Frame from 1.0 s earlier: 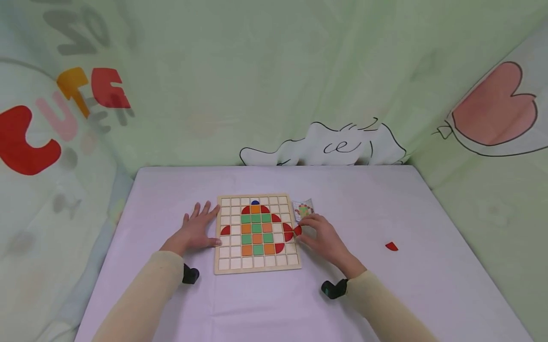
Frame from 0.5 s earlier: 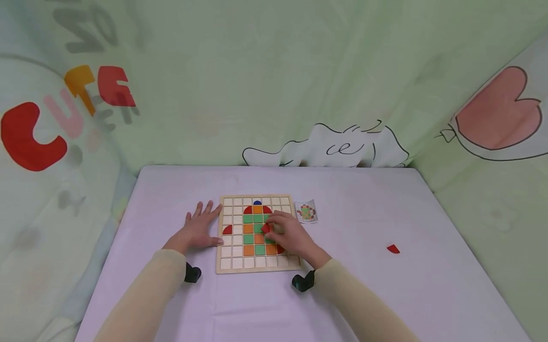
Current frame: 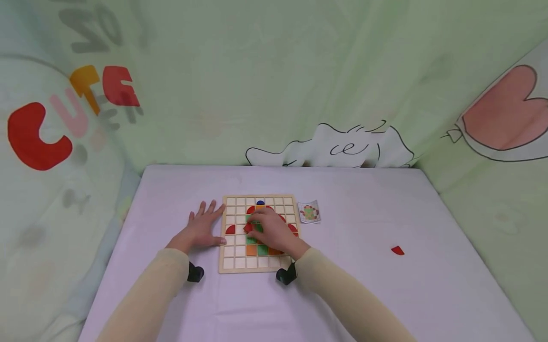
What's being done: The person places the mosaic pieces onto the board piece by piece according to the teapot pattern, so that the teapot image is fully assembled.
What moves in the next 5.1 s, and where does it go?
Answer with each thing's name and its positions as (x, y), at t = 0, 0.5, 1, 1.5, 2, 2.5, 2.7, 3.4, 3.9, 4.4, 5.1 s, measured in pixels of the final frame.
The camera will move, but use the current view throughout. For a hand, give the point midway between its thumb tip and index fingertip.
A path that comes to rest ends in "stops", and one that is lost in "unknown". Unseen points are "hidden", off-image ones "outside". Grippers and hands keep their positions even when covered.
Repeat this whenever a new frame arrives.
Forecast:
red quarter-circle mosaic piece: (397, 250) (397, 250) (397, 250) (397, 250) (397, 250) (397, 250) (397, 250) (397, 250) (391, 249) (367, 242) (367, 243)
right hand: (260, 229) (252, 228) (251, 229) (252, 230) (256, 228) (266, 226) (293, 224) (416, 241) (401, 251) (380, 245) (381, 245)

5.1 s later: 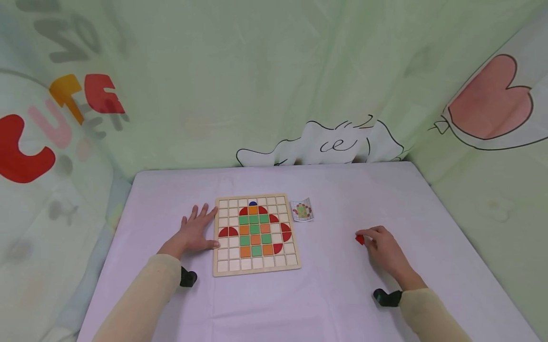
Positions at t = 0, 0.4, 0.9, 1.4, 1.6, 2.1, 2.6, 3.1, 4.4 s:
red quarter-circle mosaic piece: (360, 238) (354, 239) (353, 239) (351, 240) (350, 240) (319, 228) (271, 226) (240, 236) hidden
right hand: (374, 240) (368, 241) (366, 241) (365, 243) (364, 242) (332, 229) (286, 227) (254, 237) unknown

